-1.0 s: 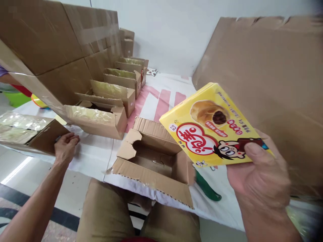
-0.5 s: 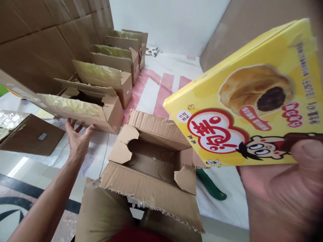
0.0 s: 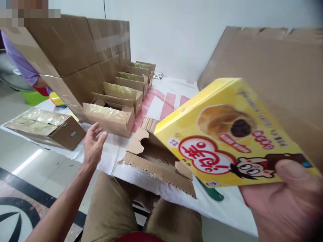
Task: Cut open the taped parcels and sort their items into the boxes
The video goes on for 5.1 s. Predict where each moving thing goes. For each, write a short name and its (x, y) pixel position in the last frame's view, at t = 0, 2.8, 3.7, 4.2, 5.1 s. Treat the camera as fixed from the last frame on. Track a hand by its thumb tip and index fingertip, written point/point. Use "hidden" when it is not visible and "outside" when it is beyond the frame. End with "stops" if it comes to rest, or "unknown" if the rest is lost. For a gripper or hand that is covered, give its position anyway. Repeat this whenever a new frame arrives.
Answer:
yellow snack box: (230, 138) hidden (105, 132) (98, 139) (104, 132)
right hand: (263, 152)/(245, 129) (272, 214)/(270, 200) (123, 158)/(135, 120) (109, 147)/(115, 135) (165, 213)/(155, 209)

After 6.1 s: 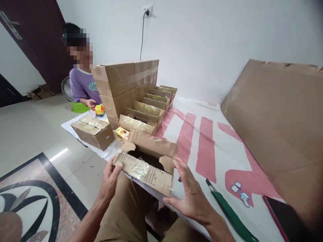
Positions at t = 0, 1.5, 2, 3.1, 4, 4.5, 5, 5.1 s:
cardboard box with torn corrugated flaps: (147, 163) (123, 145) (125, 146) (142, 127) stops
cardboard parcel with shiny gold tape: (92, 131) (92, 131) (92, 131) (92, 131) (92, 131) (108, 136) (153, 162) (163, 169)
right hand: (166, 193)/(173, 161) (135, 163)/(138, 146) (151, 159)/(151, 148) (156, 155)/(155, 145) (155, 152)/(154, 145) (146, 149)/(146, 146) (173, 176)/(174, 166) (187, 187)/(186, 177)

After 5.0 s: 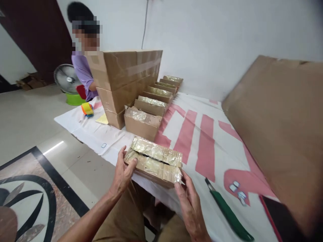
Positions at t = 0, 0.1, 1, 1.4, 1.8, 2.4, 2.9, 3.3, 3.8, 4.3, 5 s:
cardboard parcel with shiny gold tape: (154, 163) (164, 169) (173, 174) (173, 173) (169, 173) (174, 175) (172, 172) (166, 171) (167, 170) (167, 180) (170, 174)
green utility knife: (228, 212) (228, 212) (222, 206) (254, 201) (179, 169) (246, 191) (221, 203) stops
left hand: (134, 156)/(125, 145) (142, 162)/(132, 150) (152, 155)/(154, 148) (152, 158)/(160, 152) (150, 159)/(160, 151) (150, 159)/(160, 149) (150, 167)/(152, 158) (149, 168)/(146, 152) (148, 169)/(143, 154) (136, 181)/(145, 173) (145, 180)/(157, 177)
right hand: (176, 178)/(175, 166) (191, 190)/(188, 178) (226, 213)/(223, 203) (253, 206)/(242, 195) (184, 174)/(183, 174) (241, 194)/(232, 189) (221, 194)/(216, 185) (181, 181)/(185, 177) (189, 183)/(193, 183) (197, 229)/(194, 226) (179, 165)/(177, 157)

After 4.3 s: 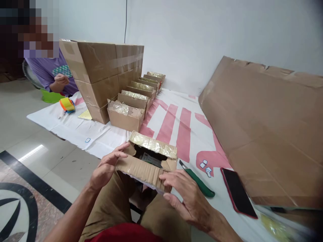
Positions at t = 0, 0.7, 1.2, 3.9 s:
cardboard parcel with shiny gold tape: (148, 162) (153, 159) (157, 156) (156, 161)
green patterned tube: (151, 160) (151, 160) (145, 156) (123, 129)
left hand: (118, 164)/(126, 156) (128, 164)/(139, 160) (130, 163)/(140, 158) (122, 132)/(116, 130)
right hand: (166, 190)/(164, 188) (158, 149)/(157, 143) (151, 159)/(146, 157) unknown

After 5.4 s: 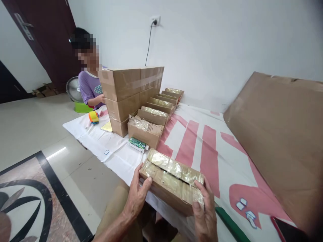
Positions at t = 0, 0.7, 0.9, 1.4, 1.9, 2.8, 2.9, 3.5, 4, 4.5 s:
cardboard parcel with shiny gold tape: (173, 180) (130, 148) (130, 150) (131, 150) (135, 148) (137, 140) (138, 140) (135, 141) stops
small blue-edged white label: (106, 152) (106, 152) (106, 152) (106, 152) (106, 152) (106, 152) (106, 152) (106, 150) (120, 158) (179, 203)
left hand: (147, 174)/(142, 162) (113, 143)/(113, 140) (111, 148)/(108, 144) (134, 163)/(118, 149) (137, 160)/(122, 148) (143, 157)/(130, 147) (143, 156)/(131, 146) (108, 146)/(106, 146) (118, 158)/(119, 158) (178, 203)/(172, 191)
right hand: (194, 197)/(193, 180) (140, 160)/(151, 145) (146, 164)/(155, 149) (166, 166)/(166, 161) (167, 168)/(165, 163) (169, 166)/(168, 161) (169, 166)/(168, 161) (168, 165)/(167, 162) (166, 163)/(167, 160) (181, 207)/(179, 200)

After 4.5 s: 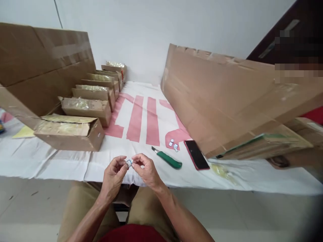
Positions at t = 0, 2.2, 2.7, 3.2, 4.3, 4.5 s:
cardboard parcel with shiny gold tape: (71, 132) (71, 132) (80, 129) (70, 130) stops
cardboard parcel with clear yellowish tape: hidden (4, 141) (4, 141) (4, 141) (89, 163) (115, 161)
left hand: (127, 163)/(124, 158) (62, 161)/(62, 153) (93, 150)/(82, 141) outside (49, 178)/(57, 172) (87, 169)/(89, 163)

